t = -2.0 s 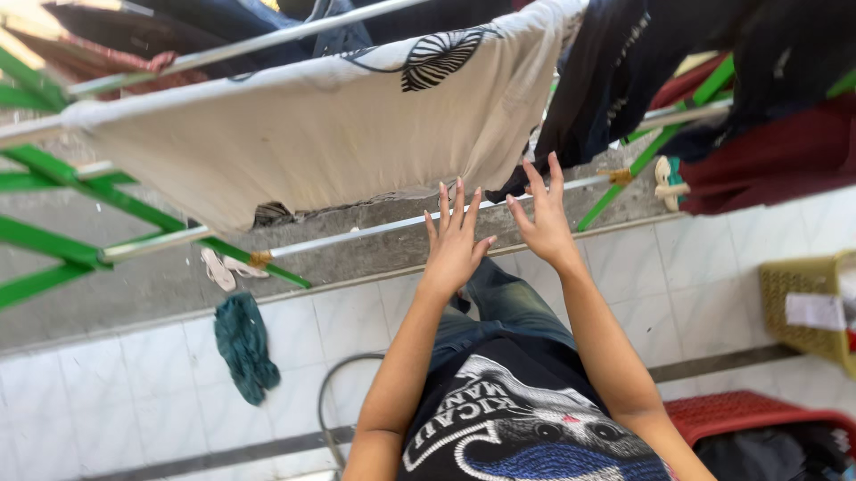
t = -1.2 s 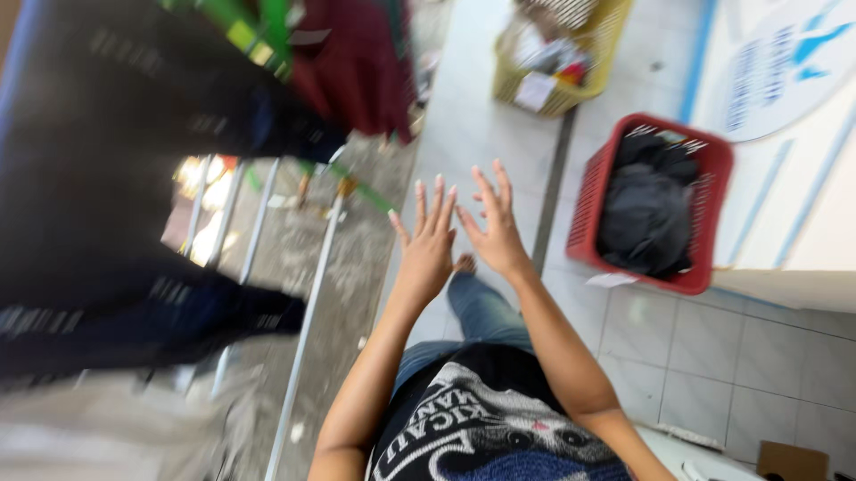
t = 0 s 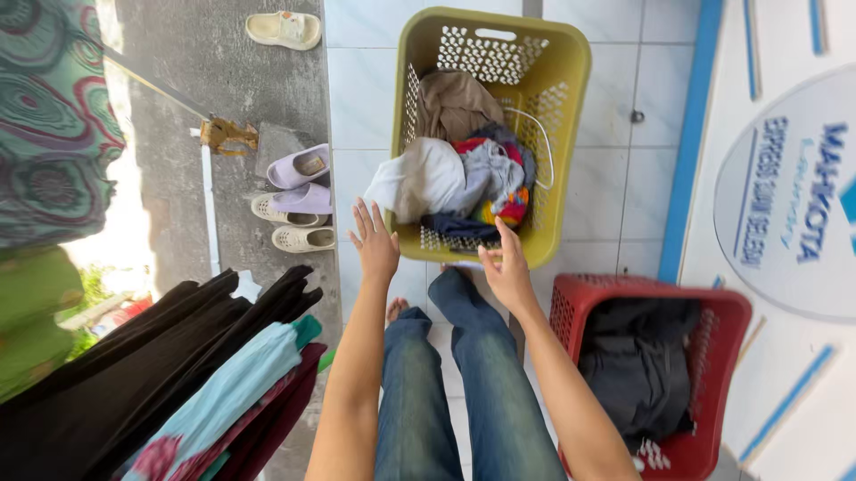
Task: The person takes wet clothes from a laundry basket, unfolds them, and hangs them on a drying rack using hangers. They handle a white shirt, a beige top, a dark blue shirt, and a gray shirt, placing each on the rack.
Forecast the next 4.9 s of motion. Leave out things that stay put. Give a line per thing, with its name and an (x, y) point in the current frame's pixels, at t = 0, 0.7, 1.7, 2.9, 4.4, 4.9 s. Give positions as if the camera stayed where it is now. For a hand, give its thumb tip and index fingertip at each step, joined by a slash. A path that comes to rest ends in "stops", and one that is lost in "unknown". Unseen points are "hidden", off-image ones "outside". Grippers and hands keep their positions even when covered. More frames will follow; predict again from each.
plain white shirt: (417, 180) (460, 224) outside outside outside outside
left hand: (396, 235)/(371, 202) (535, 335)/(543, 320) outside outside outside outside
right hand: (481, 248)/(498, 216) (498, 224)/(482, 223) outside outside outside outside

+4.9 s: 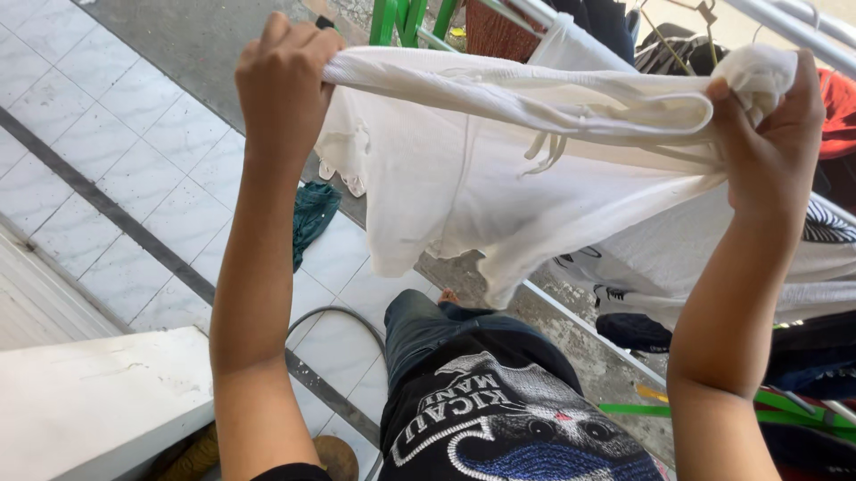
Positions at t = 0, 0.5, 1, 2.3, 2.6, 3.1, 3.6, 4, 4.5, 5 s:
plain white shirt: (508, 167) (529, 124) (534, 130) (451, 83) (457, 72) (448, 29) (452, 59) (456, 88) (442, 85) (423, 78)
white shirt with black leaf print: (682, 261) (682, 261) (682, 261) (682, 261) (682, 261) (682, 261) (699, 223) (708, 225) (752, 233) (676, 231)
left hand: (332, 67)/(332, 54) outside outside (588, 40)/(595, 19) outside outside outside (665, 105)/(659, 71) (606, 66)/(612, 43) (671, 72)/(668, 68)
right hand: (716, 94)/(744, 76) (827, 108)/(853, 92) (740, 73)/(795, 52) (636, 25)/(653, 9) (584, 82)/(590, 90) (574, 68)/(580, 81) (639, 78)/(631, 84) outside outside (775, 138)/(771, 145)

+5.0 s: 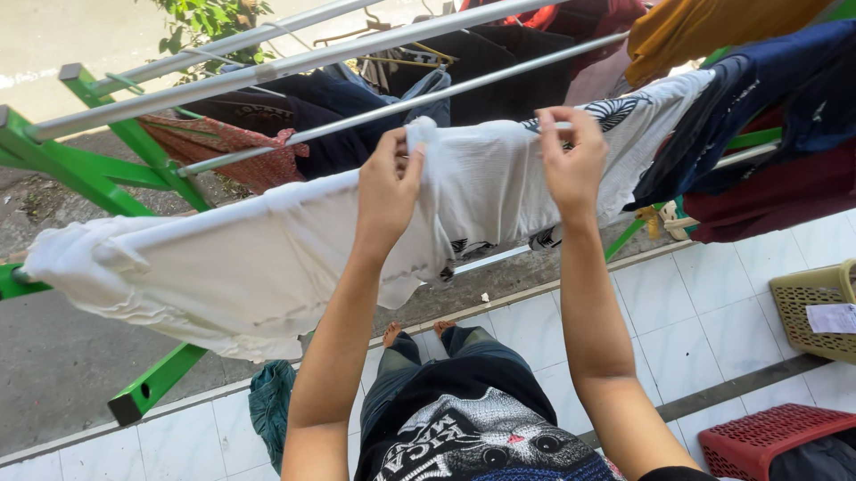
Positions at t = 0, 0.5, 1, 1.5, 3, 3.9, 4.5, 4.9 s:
plain white shirt: (247, 274) (235, 270) (239, 267) (244, 266) (234, 256) (234, 256) (234, 256) hidden
white shirt with black leaf print: (535, 180) (540, 178) (541, 176) (549, 175) (516, 181) (516, 181) (516, 181) hidden
left hand: (426, 149)/(417, 137) (414, 142)/(406, 142) (408, 183)/(393, 147) (347, 192)/(341, 171) (419, 267)/(427, 232) (641, 356)/(669, 320) (834, 371)/outside outside
right hand: (538, 118)/(539, 121) (596, 122)/(609, 120) (551, 148)/(555, 143) (435, 172)/(436, 168) (444, 278)/(457, 250) (661, 344)/(717, 327) outside outside

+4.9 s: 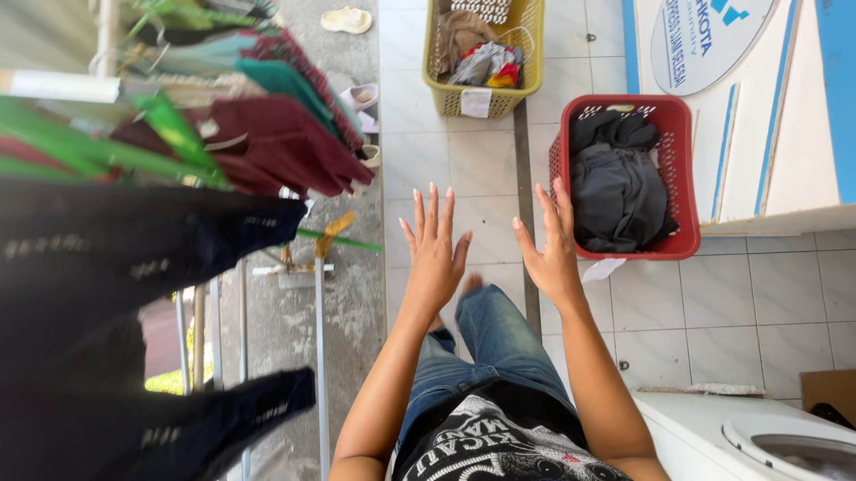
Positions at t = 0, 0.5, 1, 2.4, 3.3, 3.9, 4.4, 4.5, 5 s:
beige top with black trim: (461, 33) (461, 33) (461, 33) (477, 19) outside outside outside outside outside
white wire hanger: (519, 44) (519, 44) (519, 44) (519, 44) (524, 43) outside outside outside hidden
left hand: (466, 236)/(448, 192) (513, 51)/(495, 14) (496, 29)/(483, 10) (477, 35)/(467, 15) (455, 1)/(443, 2) outside outside outside outside
right hand: (516, 223)/(538, 186) (565, 32)/(578, 1) (518, 23)/(526, 2) (490, 40)/(482, 37) (535, 58)/(536, 61) outside outside outside outside

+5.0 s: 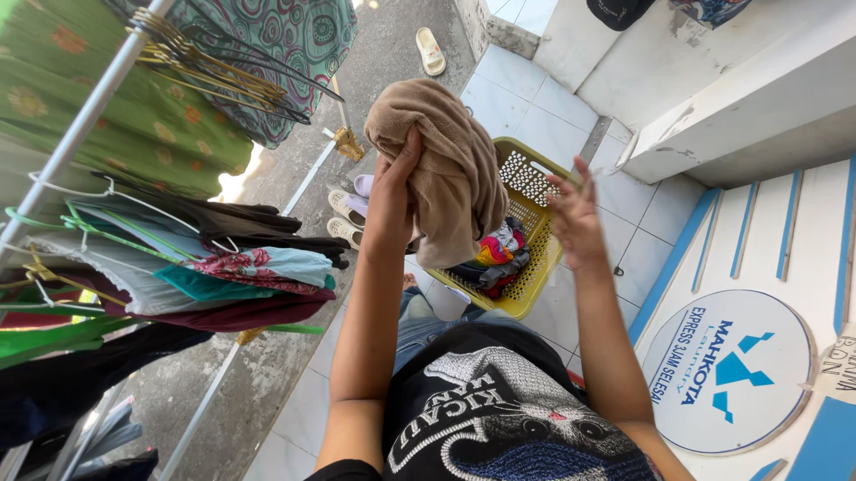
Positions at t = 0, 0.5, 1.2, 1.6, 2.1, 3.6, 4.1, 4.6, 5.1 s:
beige top with black trim: (441, 163) (420, 149) (495, 190) (580, 142) (527, 202) (502, 232) (492, 196) (529, 187) (518, 201)
white wire hanger: hidden hidden (542, 153) (686, 209) (648, 183) (640, 208) (600, 246) (599, 241) (675, 197)
left hand: (408, 137)/(421, 122) (343, 109)/(349, 92) (493, 253)/(474, 218) (485, 168)/(487, 170) (529, 183)/(549, 179) (498, 197)/(500, 206) (491, 165)/(494, 171) (566, 197)/(573, 205) (551, 188)/(553, 164)
right hand: (549, 202)/(576, 165) (613, 135)/(601, 138) (536, 125)/(522, 126) (760, 112)/(748, 107) (588, 215)/(640, 166) (640, 208)/(641, 210) (619, 250)/(611, 246) (566, 218)/(564, 215) (627, 201)/(618, 197)

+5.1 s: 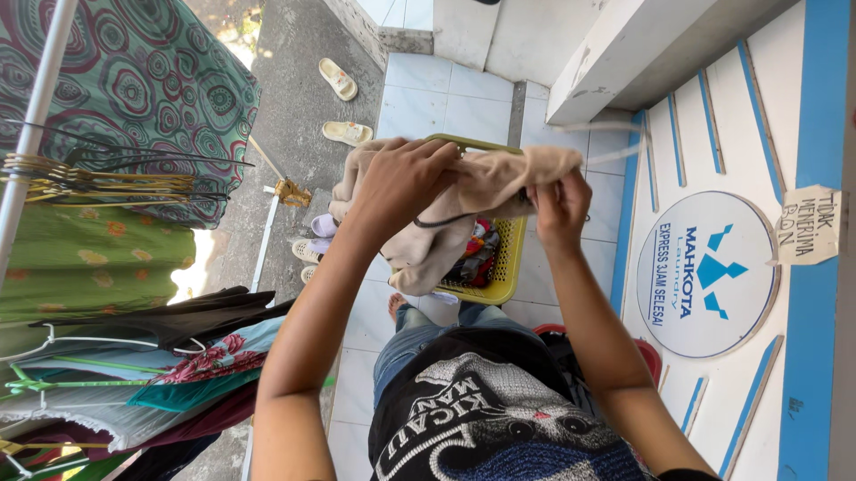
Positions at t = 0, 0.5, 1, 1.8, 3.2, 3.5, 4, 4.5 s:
beige top with black trim: (441, 207) (428, 204) (396, 223) (405, 230) (440, 220) (443, 219) (409, 218) (397, 213)
white wire hanger: (582, 150) (461, 117) (426, 121) (411, 138) (419, 150) (448, 144) (394, 146) (367, 132)
left hand: (463, 186)/(457, 164) (403, 159)/(391, 152) (366, 162)/(360, 165) (351, 185)/(344, 186) (388, 170)/(399, 155) (388, 169)/(416, 146) (367, 158)/(380, 165) (342, 166)/(360, 134)
right hand: (538, 171)/(529, 170) (497, 182)/(495, 182) (432, 260)/(422, 251) (474, 231)/(471, 209) (566, 190)/(547, 182) (573, 163)/(556, 160) (530, 191)/(505, 175) (523, 145)/(506, 148)

